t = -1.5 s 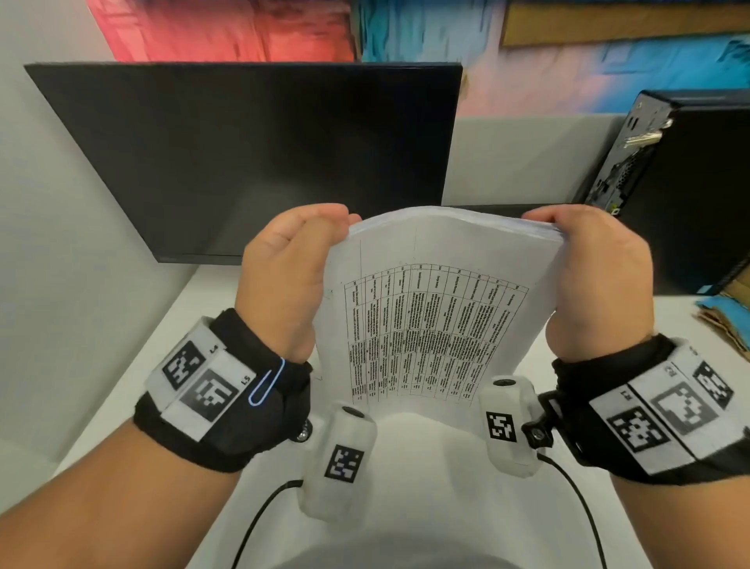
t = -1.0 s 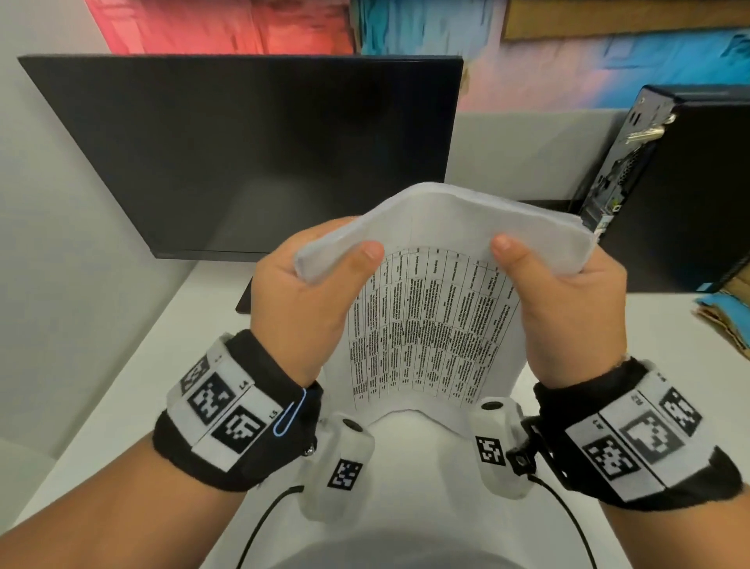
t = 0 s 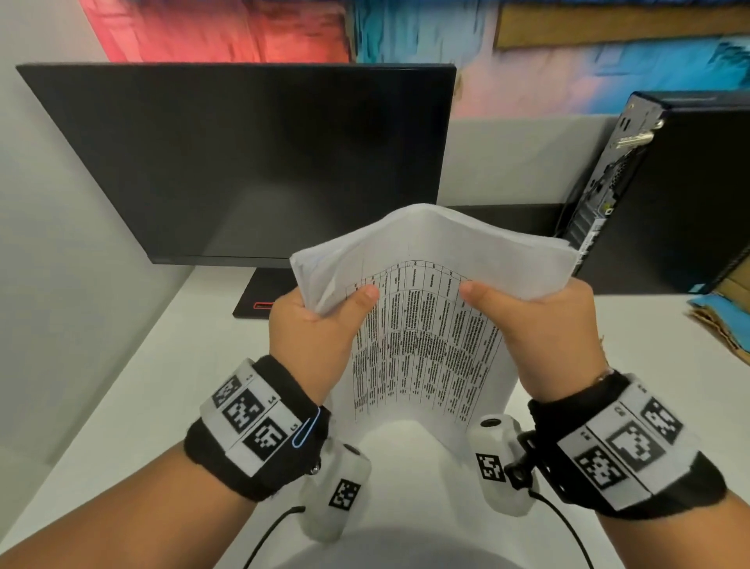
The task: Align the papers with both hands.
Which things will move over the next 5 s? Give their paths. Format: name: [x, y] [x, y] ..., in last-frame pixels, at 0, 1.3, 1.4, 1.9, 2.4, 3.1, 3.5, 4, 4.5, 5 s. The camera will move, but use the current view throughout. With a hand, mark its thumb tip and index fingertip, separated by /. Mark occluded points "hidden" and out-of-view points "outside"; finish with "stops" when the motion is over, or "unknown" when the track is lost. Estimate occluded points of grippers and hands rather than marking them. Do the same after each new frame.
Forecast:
stack of printed papers: [422, 319] [404, 352] [405, 350] [407, 341] [407, 341] [403, 355] [407, 339] [432, 275] [433, 314] [433, 296]
left hand: [373, 287]/[368, 275] [288, 331]/[286, 314] [294, 325]/[287, 313] [315, 318]/[305, 305] [329, 335]/[309, 324] [381, 329]/[389, 267] [363, 315]/[356, 323] [353, 288]/[351, 272] [353, 290]/[362, 220] [382, 242]/[385, 208]
right hand: [463, 282]/[481, 254] [507, 351]/[503, 331] [519, 344]/[507, 328] [504, 320]/[510, 309] [492, 350]/[499, 340] [462, 315]/[459, 298] [516, 311]/[528, 307] [478, 274]/[493, 240] [523, 240]/[572, 188] [486, 248]/[506, 219]

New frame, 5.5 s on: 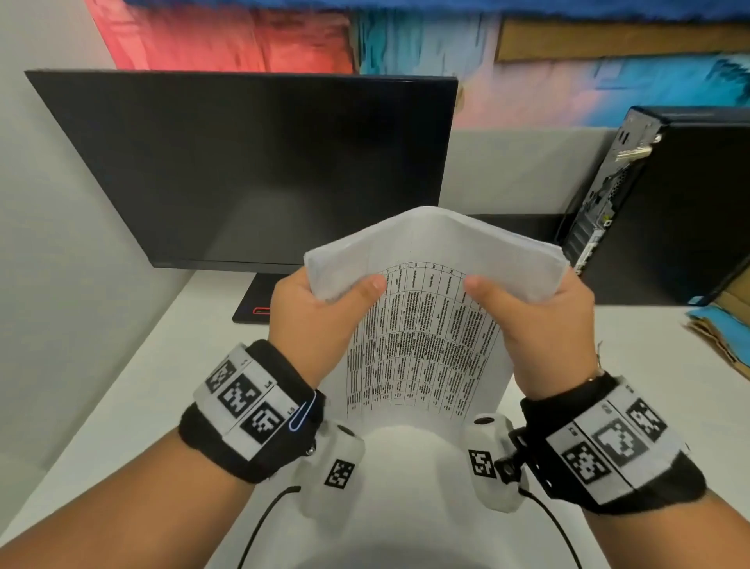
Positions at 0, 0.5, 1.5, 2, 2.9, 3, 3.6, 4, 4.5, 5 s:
stack of printed papers: [422, 323] [421, 333] [430, 344] [428, 363] [424, 353] [422, 362] [421, 359] [424, 362] [421, 370] [428, 313]
left hand: [378, 277]/[372, 256] [383, 313]/[377, 285] [314, 325]/[301, 310] [305, 303]/[315, 305] [336, 340]/[322, 328] [340, 347]/[320, 330] [319, 316]/[311, 310] [332, 338]/[310, 334] [412, 334]/[422, 285] [365, 278]/[340, 285]
right hand: [469, 280]/[492, 248] [471, 302]/[485, 269] [541, 343]/[542, 322] [573, 316]/[546, 322] [510, 361]/[523, 351] [515, 364]/[532, 350] [513, 355]/[522, 337] [512, 367]/[530, 349] [467, 338]/[458, 318] [545, 285]/[538, 245]

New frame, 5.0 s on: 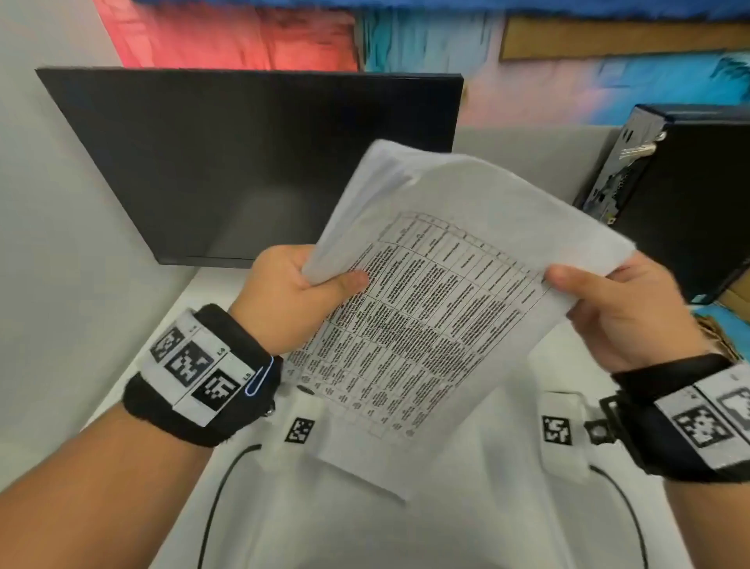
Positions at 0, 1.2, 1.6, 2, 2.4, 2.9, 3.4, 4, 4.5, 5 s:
stack of printed papers: [434, 307] [447, 319] [437, 314] [434, 321] [440, 325] [443, 325] [434, 324] [435, 325] [435, 329] [431, 322]
left hand: [372, 273]/[347, 280] [406, 290]/[386, 211] [403, 281]/[398, 265] [393, 308]/[387, 300] [393, 301]/[371, 236] [399, 298]/[380, 225] [395, 288]/[384, 249] [367, 290]/[379, 294] [370, 296]/[375, 304] [372, 287]/[373, 292]
right hand: [551, 279]/[543, 241] [527, 239]/[516, 231] [480, 284]/[496, 253] [471, 308]/[486, 280] [516, 290]/[528, 249] [524, 261]/[587, 193] [485, 286]/[506, 257] [484, 309]/[496, 281] [476, 324]/[487, 296] [605, 436]/[631, 425]

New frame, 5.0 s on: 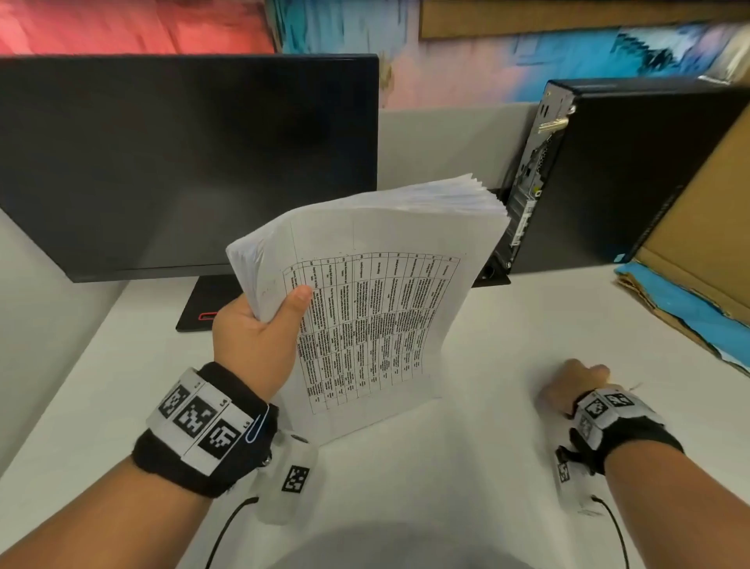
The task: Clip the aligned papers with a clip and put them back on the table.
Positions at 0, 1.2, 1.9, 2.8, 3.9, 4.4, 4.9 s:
stack of printed papers: [369, 311] [379, 320] [377, 333] [395, 348] [348, 383] [349, 365] [314, 382]
black binder clip: hidden [504, 179] [378, 187] [393, 208] [374, 243] [370, 229] [241, 264]
left hand: [305, 283]/[305, 287] [316, 281]/[321, 280] [327, 285]/[333, 285] [376, 274]/[369, 265] [353, 237]/[360, 241] [333, 294]/[335, 292] [255, 307]/[249, 312]
right hand: [549, 395]/[570, 381] [500, 150]/[519, 163] [402, 221]/[379, 128] [395, 234]/[358, 145] [330, 306]/[345, 257] [376, 291]/[388, 260] [361, 400]/[365, 385]

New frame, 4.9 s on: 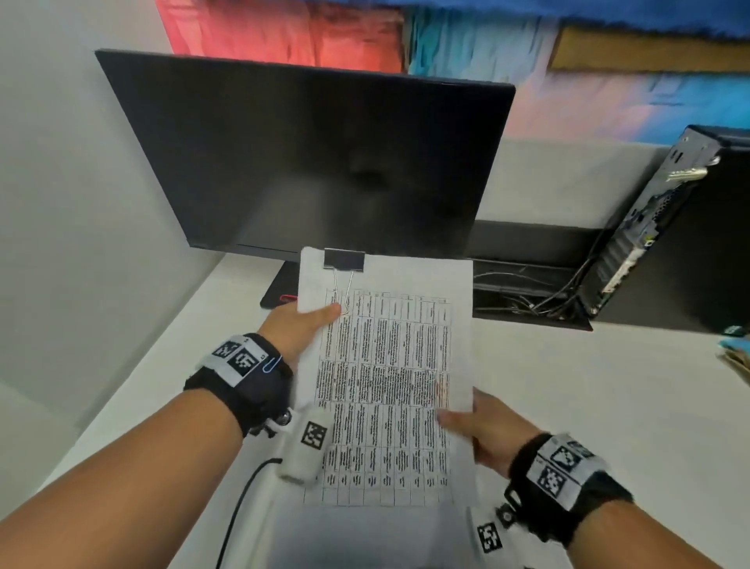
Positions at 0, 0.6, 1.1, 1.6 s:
stack of printed papers: [384, 385] [355, 418] [313, 419] [317, 421]
black binder clip: [343, 262] [334, 318] [303, 318] [302, 317]
left hand: [347, 303]/[336, 305] [285, 446]/[292, 433] [240, 425]/[242, 410] [242, 424]/[243, 415]
right hand: [426, 415]/[428, 400] [411, 442]/[424, 429] [374, 448]/[382, 443] [382, 446]/[387, 431]

